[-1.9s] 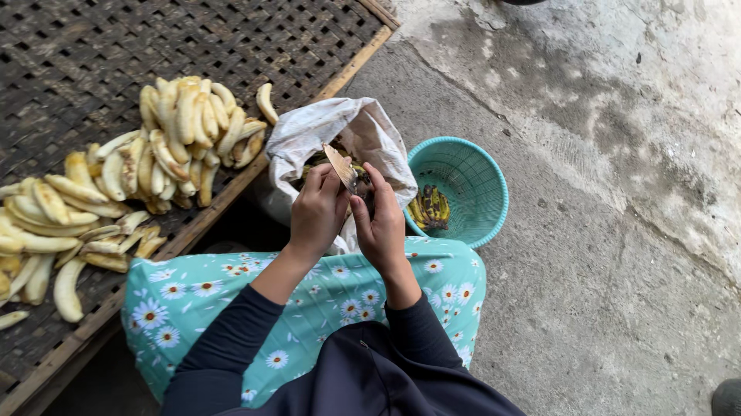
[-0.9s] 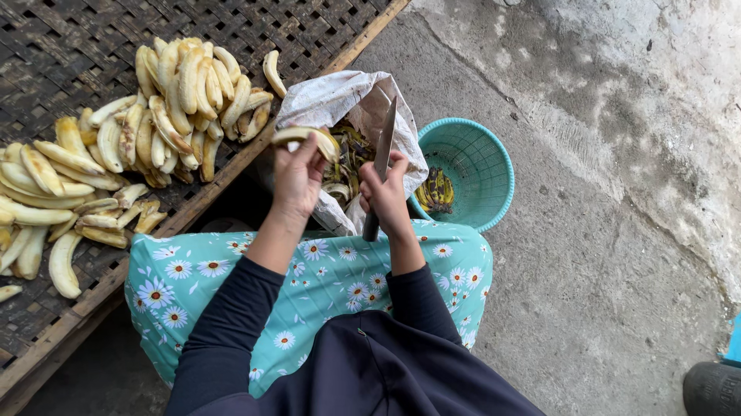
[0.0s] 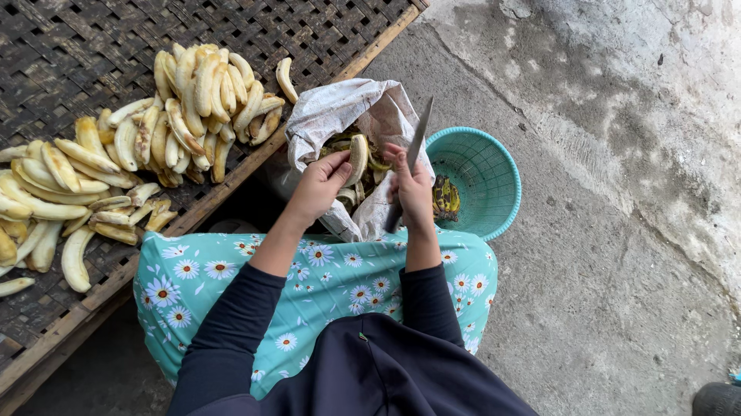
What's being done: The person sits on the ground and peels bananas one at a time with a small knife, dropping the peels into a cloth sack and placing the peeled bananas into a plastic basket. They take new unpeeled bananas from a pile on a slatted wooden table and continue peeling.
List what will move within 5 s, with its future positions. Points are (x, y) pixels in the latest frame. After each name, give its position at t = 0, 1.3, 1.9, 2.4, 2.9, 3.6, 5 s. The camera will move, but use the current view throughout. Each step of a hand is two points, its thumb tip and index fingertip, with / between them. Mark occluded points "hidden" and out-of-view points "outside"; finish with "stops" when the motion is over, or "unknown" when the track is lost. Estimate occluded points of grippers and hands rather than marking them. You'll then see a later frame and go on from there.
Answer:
small knife with dark handle: (410, 163) (402, 163) (310, 192) (317, 182) (342, 173) (547, 224) (488, 195)
small curved banana: (358, 158) (317, 165) (292, 160) (314, 173) (328, 176) (274, 83) (274, 83)
left hand: (354, 163)/(362, 152) (294, 134)/(319, 133) (262, 133)/(282, 128) (288, 143)/(308, 145) (327, 147)/(337, 137) (314, 51)/(286, 12) (460, 166)/(453, 146)
right hand: (398, 158)/(390, 152) (386, 166)/(397, 139) (326, 209)/(315, 178) (332, 198)/(324, 170) (342, 188)/(344, 152) (544, 218)/(585, 213) (504, 188)/(503, 165)

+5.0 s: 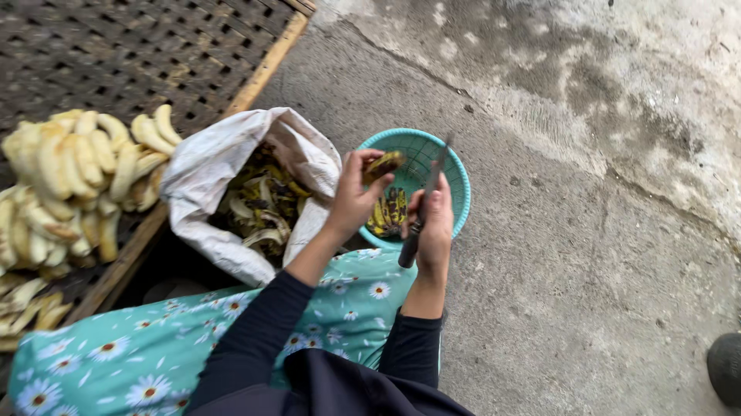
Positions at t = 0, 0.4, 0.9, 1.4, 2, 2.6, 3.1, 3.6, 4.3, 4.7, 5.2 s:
small knife with dark handle: (426, 201) (282, 205) (293, 191) (322, 197) (330, 184) (301, 207) (311, 203) (325, 193) (347, 184) (373, 172) (300, 205)
small spotted banana: (382, 166) (258, 198) (270, 199) (190, 176) (284, 196) (256, 202) (273, 211) (282, 194) (321, 184) (348, 176) (288, 186)
left hand: (391, 176)/(379, 156) (269, 206)/(259, 189) (272, 207)/(269, 191) (191, 182)/(172, 164) (279, 199)/(275, 185) (221, 190)/(233, 190) (297, 230)/(282, 200) (285, 202)/(268, 171) (262, 190)/(261, 179) (225, 200)/(274, 187) (264, 155)/(284, 146)
right hand: (439, 192)/(438, 165) (292, 220)/(284, 186) (296, 195)/(292, 186) (328, 176)/(316, 181) (317, 181)/(315, 185) (284, 210)/(280, 202) (301, 202)/(303, 202) (301, 200)/(303, 182) (320, 187)/(331, 177) (344, 179)/(354, 168) (287, 228)/(292, 194)

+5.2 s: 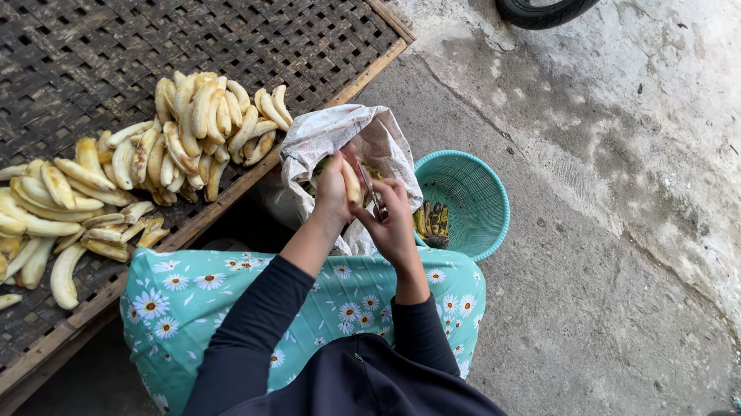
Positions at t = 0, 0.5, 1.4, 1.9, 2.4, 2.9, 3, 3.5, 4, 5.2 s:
small knife with dark handle: (372, 193) (349, 205) (378, 185) (393, 175) (529, 255) (514, 272) (508, 265) (501, 261) (489, 235) (358, 185)
small spotted banana: (350, 180) (333, 161) (355, 188) (329, 171) (277, 108) stops
small yellow-green banana: hidden hidden hidden hidden hidden hidden hidden (423, 242) (455, 200) (337, 179)
bunch of unpeeled spotted bananas: (433, 224) (433, 224) (433, 224) (433, 224) (433, 224) (433, 224) (433, 224) (414, 221) (437, 227) (437, 227)
left hand: (335, 149)/(353, 145) (308, 125)/(329, 117) (333, 153)/(355, 151) (349, 159)/(349, 145) (365, 98)/(363, 70) (436, 268)/(442, 247) (437, 272)/(440, 263) (418, 241)/(434, 223) (462, 220)/(459, 211) (336, 191)/(344, 177)
right hand: (354, 211)/(368, 182) (359, 214)/(353, 180) (361, 199)/(358, 169) (390, 192)/(408, 162) (542, 242)/(571, 239) (528, 261)/(539, 259) (520, 256)/(531, 253) (512, 252)/(519, 248) (504, 228)/(509, 217) (361, 193)/(361, 179)

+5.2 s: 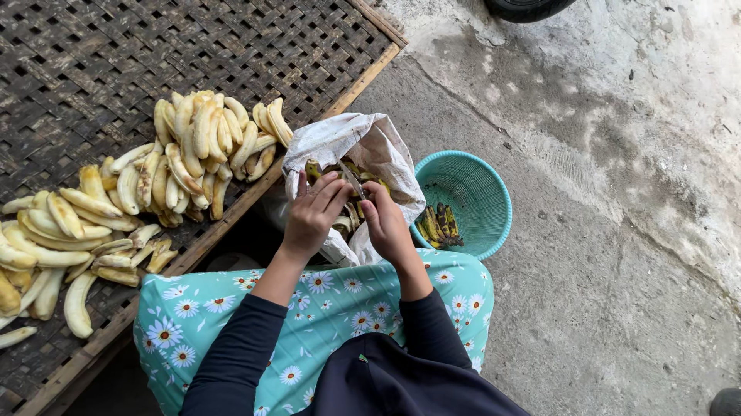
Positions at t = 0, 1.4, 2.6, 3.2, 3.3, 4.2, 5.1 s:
small knife with dark handle: (360, 192) (355, 214) (373, 192) (373, 194) (371, 194) (397, 200) (381, 196)
small yellow-green banana: (339, 187) (326, 191) (340, 194) (342, 203) (342, 203) (306, 184) (344, 189)
left hand: (339, 199)/(346, 184) (306, 176)/(335, 180) (347, 202)/(344, 179) (356, 218)/(345, 195) (358, 216)/(345, 195) (285, 179)/(285, 169) (344, 190)/(343, 180)
right hand: (364, 200)/(363, 186) (361, 225)/(358, 186) (361, 191)/(356, 183) (352, 204)/(353, 199) (353, 204)/(354, 198) (382, 188)/(383, 181) (365, 193)/(363, 190)

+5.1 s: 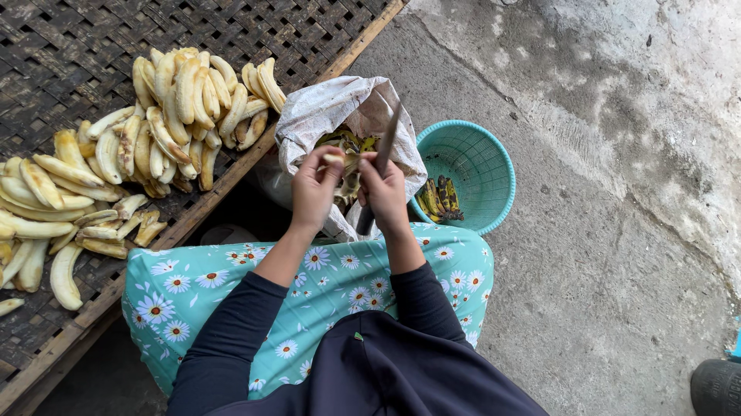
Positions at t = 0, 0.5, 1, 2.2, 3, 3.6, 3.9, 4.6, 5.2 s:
small knife with dark handle: (380, 168) (387, 172) (408, 167) (444, 172) (346, 182) hidden hidden (418, 171) (548, 238)
small yellow-green banana: (342, 159) (323, 149) (384, 151) (335, 155) (331, 151) (352, 160) (359, 176) (272, 93) (274, 80)
left hand: (341, 161)/(341, 150) (305, 146)/(303, 135) (334, 152)/(334, 137) (302, 116)/(315, 108) (289, 99)/(304, 92) (316, 114)/(334, 114) (324, 130)/(343, 132) (293, 118)/(276, 99) (456, 187)/(447, 164)
right hand: (364, 164)/(361, 161) (363, 169)/(374, 142) (384, 169)/(387, 159) (432, 164)/(437, 160) (356, 199)/(347, 163) (361, 191)/(353, 156) (360, 187)/(354, 153) (407, 173)/(437, 136) (553, 232)/(589, 236)

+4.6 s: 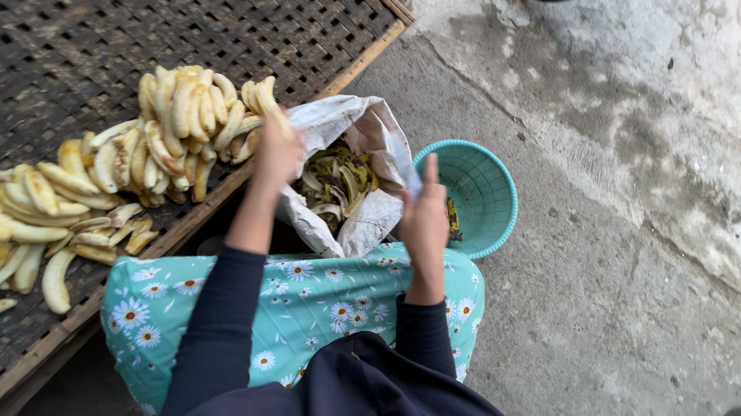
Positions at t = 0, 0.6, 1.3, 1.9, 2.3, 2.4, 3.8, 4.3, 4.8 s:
small knife with dark handle: (415, 191) (551, 265) (515, 244) (455, 196) (365, 179) (359, 176) (381, 191) (384, 211) (362, 191)
small dark-spotted banana: hidden hidden (424, 232) (437, 161) (342, 165) (337, 165) (336, 185) (330, 185) (336, 185)
left hand: (296, 133)/(281, 114) (460, 207)/(451, 183) (433, 237)/(443, 225) (435, 171)/(439, 148) (344, 178)/(353, 155) (341, 178)/(349, 154) (330, 176)/(353, 177) (326, 166)/(342, 175) (328, 172)/(345, 179)
right hand: (404, 192)/(434, 156) (556, 259)/(595, 265) (524, 238)/(542, 237) (461, 193)/(479, 165) (368, 198)/(374, 162) (364, 195)/(371, 163) (379, 188)/(378, 160) (374, 191)/(386, 155) (361, 191)/(359, 161)

